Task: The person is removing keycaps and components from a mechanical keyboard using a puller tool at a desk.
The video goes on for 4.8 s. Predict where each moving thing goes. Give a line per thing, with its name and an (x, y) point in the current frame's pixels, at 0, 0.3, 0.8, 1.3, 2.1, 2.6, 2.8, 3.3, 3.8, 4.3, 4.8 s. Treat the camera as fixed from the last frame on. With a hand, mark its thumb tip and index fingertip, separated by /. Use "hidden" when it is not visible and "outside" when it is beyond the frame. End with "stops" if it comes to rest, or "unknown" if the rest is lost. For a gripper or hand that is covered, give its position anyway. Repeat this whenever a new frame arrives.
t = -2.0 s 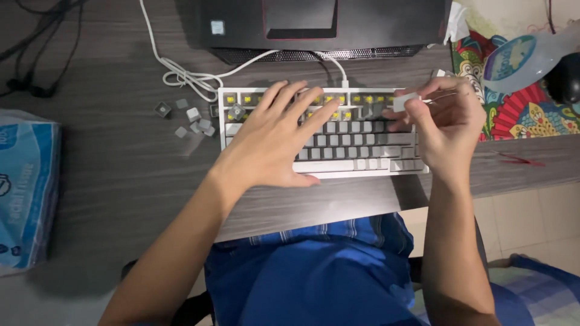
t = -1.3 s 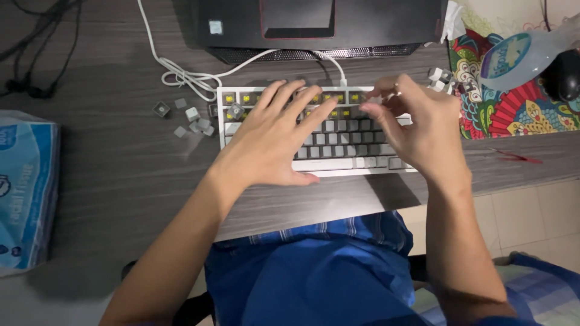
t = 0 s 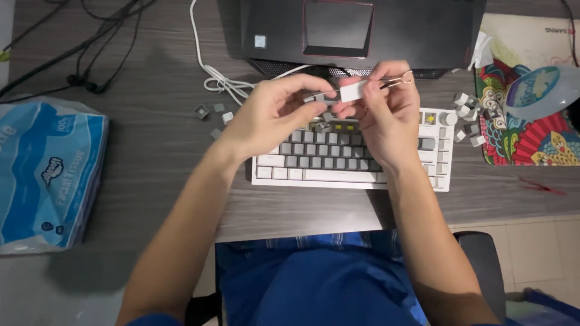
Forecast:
white wire keycap puller: (353, 91) (348, 99) (435, 107) (437, 123) (428, 125) (416, 122) (475, 114) (443, 120) (440, 122) (474, 120) (456, 119)
gray keycap: (314, 98) (311, 101) (261, 146) (220, 183) stops
gray keycap: hidden hidden hidden (413, 124) (413, 124) (413, 124) (413, 124) (413, 124) (421, 124) (434, 126) (421, 125)
left hand: (323, 110)/(334, 97) (318, 111)/(327, 103) (291, 95)/(300, 86) (358, 198)/(376, 115) (347, 193)/(372, 120) stops
right hand: (372, 85)/(377, 76) (369, 88)/(372, 81) (454, 96)/(466, 96) (442, 120)/(460, 118) (433, 120)/(447, 117) (419, 121)/(430, 117) (486, 107)/(497, 104) (454, 115)/(463, 116) (439, 119)/(446, 114) (497, 111)/(499, 114) (471, 113)/(478, 115)

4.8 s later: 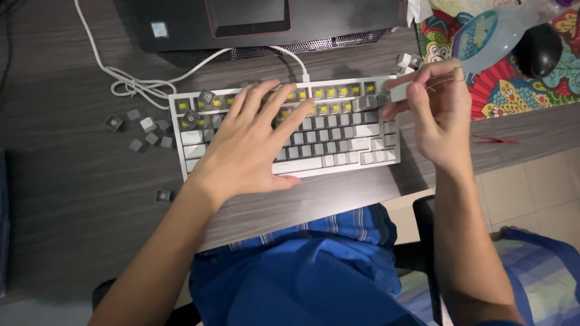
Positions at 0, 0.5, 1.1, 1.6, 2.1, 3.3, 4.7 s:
white wire keycap puller: (401, 91) (382, 98) (384, 96) (405, 69) (397, 68) (296, 68) (382, 100)
gray keycap: (362, 104) (358, 107) (357, 105) (326, 193) hidden hidden hidden
wide white keycap: hidden hidden hidden (372, 89) (361, 97) hidden hidden
left hand: (296, 182)/(311, 101) (295, 185)/(311, 102) (294, 185)/(309, 106) (295, 184)/(304, 99) (330, 254)/(340, 238) (90, 155)/(71, 138) (197, 99)/(205, 83)
right hand: (415, 83)/(423, 84) (394, 87)/(401, 91) (388, 86)/(396, 84) (425, 54)/(428, 58) (421, 50)/(418, 56) (315, 49)/(316, 51) (368, 111)/(372, 93)

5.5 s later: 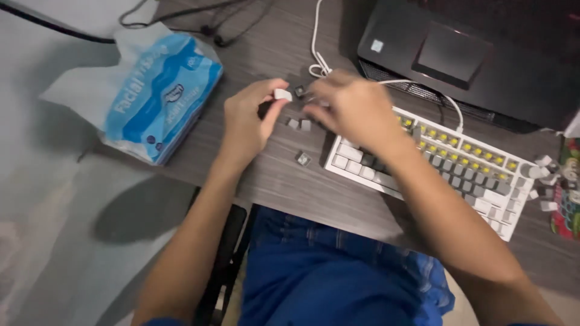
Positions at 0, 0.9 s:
left hand: (284, 100)/(282, 84) (335, 130)/(337, 103)
right hand: (308, 111)/(315, 94) (402, 107)/(404, 94)

